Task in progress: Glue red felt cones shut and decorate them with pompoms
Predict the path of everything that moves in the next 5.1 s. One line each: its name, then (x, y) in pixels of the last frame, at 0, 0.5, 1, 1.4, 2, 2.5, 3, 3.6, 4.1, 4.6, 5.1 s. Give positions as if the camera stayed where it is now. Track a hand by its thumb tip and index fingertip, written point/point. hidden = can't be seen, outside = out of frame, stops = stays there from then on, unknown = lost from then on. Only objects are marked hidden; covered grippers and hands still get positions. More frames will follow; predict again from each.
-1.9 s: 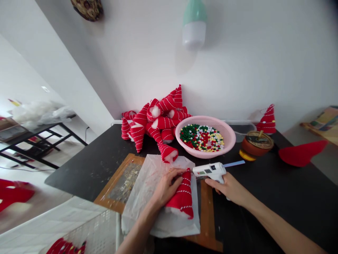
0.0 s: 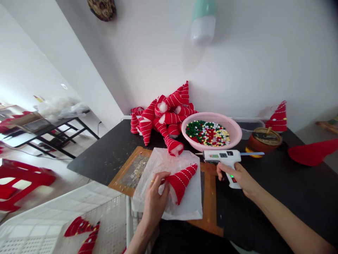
white hot glue gun: (226, 160) (219, 169) (212, 178) (210, 179) (210, 179) (212, 179) (217, 171) (213, 173) (214, 174) (222, 168) (213, 179)
left hand: (166, 183)/(170, 176) (171, 189)/(178, 187) (173, 186)/(179, 186) (173, 188)/(179, 187) (173, 188)/(179, 187) (172, 187)/(178, 186) (171, 186)/(177, 186) (172, 187)/(177, 186) (171, 185)/(177, 184) (167, 178)/(169, 175) (167, 177)/(168, 174)
right hand: (217, 163)/(219, 174) (212, 177)/(214, 184) (206, 188)/(206, 187) (204, 190)/(207, 191) (203, 189)/(199, 182) (206, 190)/(207, 189) (210, 180)/(214, 187) (207, 182)/(205, 180) (207, 184)/(206, 179) (213, 174)/(214, 184) (206, 186)/(207, 189)

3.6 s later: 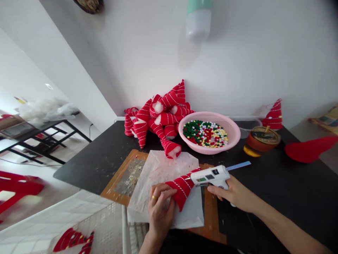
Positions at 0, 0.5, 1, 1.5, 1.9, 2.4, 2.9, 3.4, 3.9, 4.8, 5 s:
red felt cone with white stitching: (182, 188) (181, 187) (178, 180) (178, 180) (178, 180) (178, 179) (178, 180) (181, 184) (182, 184) (182, 185) (184, 187)
white hot glue gun: (214, 176) (214, 177) (223, 171) (214, 183) (214, 183) (215, 183) (219, 183) (223, 178) (219, 179) (225, 176) (226, 174)
left hand: (170, 193)/(177, 192) (170, 192)/(176, 191) (165, 184)/(167, 180) (165, 183)/(166, 179) (165, 183)/(166, 179) (165, 183)/(166, 179) (165, 183)/(167, 179) (166, 191)/(170, 187) (167, 192)/(171, 188) (168, 193)/(173, 189) (170, 195)/(176, 194)
right hand: (207, 187)/(205, 184) (208, 188)/(207, 183) (215, 179)/(215, 188) (206, 191)/(208, 193) (205, 190)/(208, 195) (206, 191)/(207, 192) (210, 191)/(215, 203) (215, 184)/(217, 191) (211, 187)/(213, 190) (217, 182)/(221, 195) (217, 180)/(224, 192)

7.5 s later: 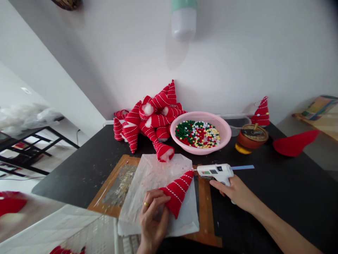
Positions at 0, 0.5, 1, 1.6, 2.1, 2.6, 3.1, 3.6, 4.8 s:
white hot glue gun: (219, 174) (224, 172) (243, 168) stops
right hand: (210, 180)/(214, 184) (217, 178)/(224, 192) (237, 171)/(243, 179) (223, 140)/(225, 144) (206, 139)/(206, 136) (186, 150)/(188, 147) (172, 186)/(173, 187) (175, 170)/(173, 173) (180, 168)/(178, 171)

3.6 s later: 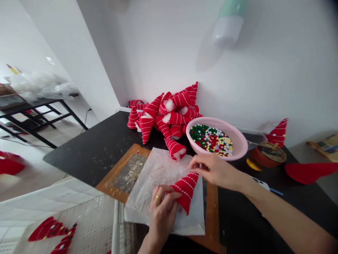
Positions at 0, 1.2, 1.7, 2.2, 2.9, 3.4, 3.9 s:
white pompom: hidden (193, 172) (187, 182) (186, 179) (186, 179) (185, 179) (182, 175)
left hand: (173, 196)/(180, 197) (173, 196)/(180, 196) (173, 196)/(180, 196) (171, 195)/(178, 195) (171, 194)/(178, 194) (172, 193)/(178, 193) (170, 190)/(173, 188)
right hand: (193, 170)/(191, 172) (197, 169)/(194, 171) (188, 182)/(186, 183) (220, 136)/(216, 136) (219, 148)/(219, 146) (227, 145)/(220, 140) (199, 181)/(196, 181)

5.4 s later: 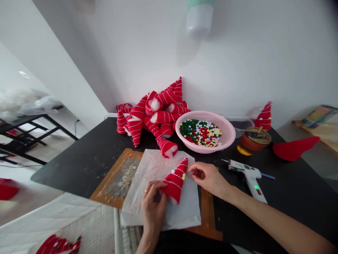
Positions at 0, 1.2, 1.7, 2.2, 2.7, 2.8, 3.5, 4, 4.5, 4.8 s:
red felt cone with white stitching: (176, 181) (179, 187) (179, 186) (179, 184) (179, 185) (178, 185) (178, 185) (177, 186) (182, 188) (182, 188)
white pompom: (173, 171) (180, 177) (180, 177) (179, 177) (179, 176) (178, 176) (178, 176) (178, 177) (184, 181) (185, 182)
yellow pompom: (183, 177) (188, 184) (188, 184) (187, 184) (188, 184) (188, 184) (187, 183) (187, 184) (191, 189) (192, 189)
green pompom: hidden hidden hidden hidden hidden hidden (191, 154) (187, 175) (192, 179) (192, 179)
left hand: (163, 188)/(166, 187) (166, 194)/(173, 194) (166, 195)/(173, 194) (165, 194)/(172, 194) (164, 194)/(172, 194) (164, 194)/(171, 193) (165, 194)/(171, 194) (165, 194)/(172, 193) (169, 198)/(177, 199) (170, 198)/(177, 199)
right hand: (193, 176)/(188, 175) (191, 166)/(183, 169) (197, 147)/(190, 143) (213, 131)/(208, 131) (179, 129)/(178, 125) (179, 129)/(178, 126) (192, 155)/(188, 153) (190, 175)/(183, 176) (198, 159)/(193, 160) (197, 164)/(190, 165)

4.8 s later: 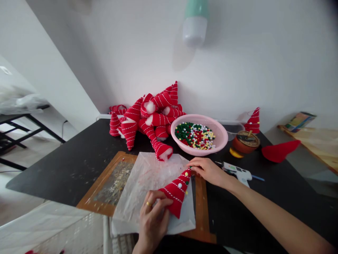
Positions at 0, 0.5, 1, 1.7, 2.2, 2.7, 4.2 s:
white hot glue gun: (240, 174) (240, 174) (240, 174) (240, 174) (240, 174) (243, 180) (208, 185)
white pompom: (180, 186) (180, 185) (179, 185) (187, 191) (180, 186) (182, 189) hidden
yellow pompom: (186, 174) (187, 176) (188, 176) (192, 179) (184, 174) (184, 176) hidden
green pompom: (189, 168) (189, 170) (191, 172) (194, 174) (185, 168) (184, 169) hidden
left hand: (165, 202)/(172, 204) (164, 202)/(172, 203) (163, 201)/(170, 202) (168, 206)/(177, 208) (160, 201)/(170, 200) (163, 201)/(173, 204) (165, 208)/(174, 209)
right hand: (192, 167)/(185, 169) (191, 169)/(185, 169) (194, 174)/(186, 174) (204, 147)/(196, 143) (232, 162)/(236, 163) (244, 189)/(249, 182) (202, 193)/(206, 202)

